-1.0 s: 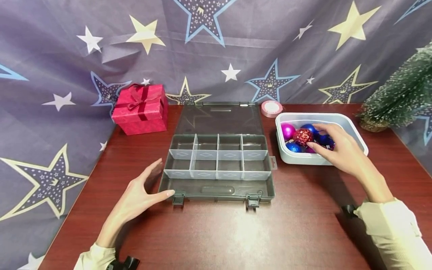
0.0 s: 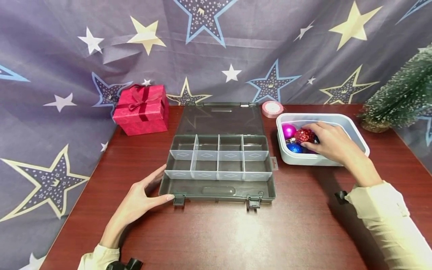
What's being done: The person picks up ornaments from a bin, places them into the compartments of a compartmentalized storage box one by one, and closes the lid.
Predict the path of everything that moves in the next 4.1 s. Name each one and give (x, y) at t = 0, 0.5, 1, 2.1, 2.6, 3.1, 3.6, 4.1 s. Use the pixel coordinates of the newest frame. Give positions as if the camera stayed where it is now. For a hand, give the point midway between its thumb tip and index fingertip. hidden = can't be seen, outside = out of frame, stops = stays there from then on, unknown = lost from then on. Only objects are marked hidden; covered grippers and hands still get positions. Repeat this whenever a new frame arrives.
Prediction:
red patterned ball ornament: (305, 137) (306, 134) (302, 130) (265, 134) (253, 147) stops
right hand: (298, 136) (300, 134) (296, 130) (260, 133) (255, 136) (263, 134) (297, 131) (324, 132)

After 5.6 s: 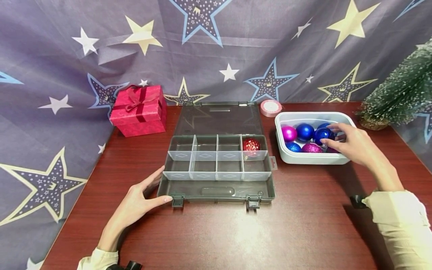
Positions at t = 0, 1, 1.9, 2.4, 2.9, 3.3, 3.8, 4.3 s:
shiny blue ball ornament: (324, 137) (308, 128) (264, 132) (245, 134) (236, 136) (234, 136) (229, 146) (229, 146)
right hand: (318, 134) (305, 128) (261, 130) (242, 133) (233, 134) (230, 134) (231, 135) (254, 133)

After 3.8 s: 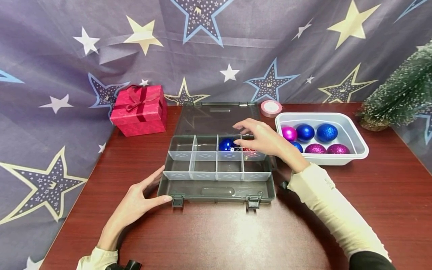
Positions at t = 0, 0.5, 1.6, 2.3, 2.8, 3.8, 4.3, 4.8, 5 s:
matte blue ball ornament: (304, 133) (304, 133) (304, 133) (305, 132) (304, 131) (308, 130) (309, 126) (302, 123) (296, 123)
right hand: (231, 135) (254, 133) (306, 131) (303, 130) (300, 130) (304, 128) (306, 126) (300, 123) (294, 122)

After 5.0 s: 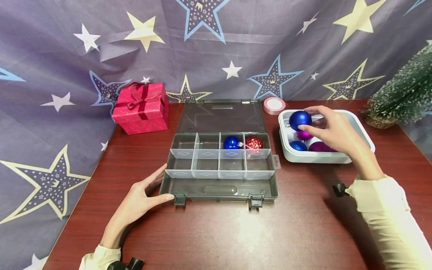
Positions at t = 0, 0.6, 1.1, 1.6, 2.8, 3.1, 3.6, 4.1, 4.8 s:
matte blue ball ornament: (300, 121) (276, 121) (255, 122) (238, 124) (214, 130) (211, 135) (210, 143) stops
right hand: (298, 120) (273, 120) (252, 122) (235, 123) (211, 129) (210, 131) (226, 130) (259, 125) (296, 126)

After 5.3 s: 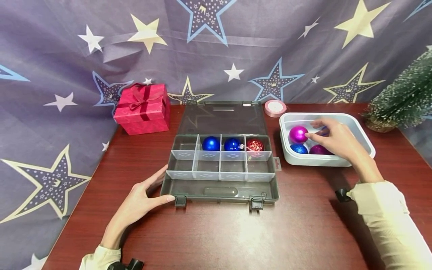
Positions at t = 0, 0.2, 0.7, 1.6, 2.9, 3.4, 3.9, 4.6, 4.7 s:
matte pink ball ornament: (298, 134) (298, 134) (299, 133) (298, 126) (255, 124) (235, 125) (218, 128) (197, 132) (195, 132)
right hand: (303, 131) (301, 131) (295, 131) (296, 125) (252, 123) (232, 124) (215, 127) (193, 130) (191, 131)

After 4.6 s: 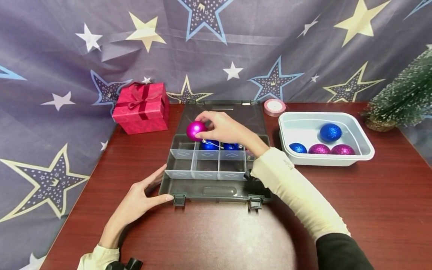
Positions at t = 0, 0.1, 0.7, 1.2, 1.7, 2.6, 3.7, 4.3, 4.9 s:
matte pink ball ornament: (196, 131) (194, 131) (184, 134) (184, 135) (186, 144) stops
glittery blue ball ornament: (330, 133) (330, 133) (330, 133) (330, 133) (330, 133) (330, 133) (329, 133) (321, 133) (317, 134)
right hand: (192, 129) (190, 130) (180, 132) (180, 133) (194, 130) (274, 123) (327, 128) (319, 131) (313, 131)

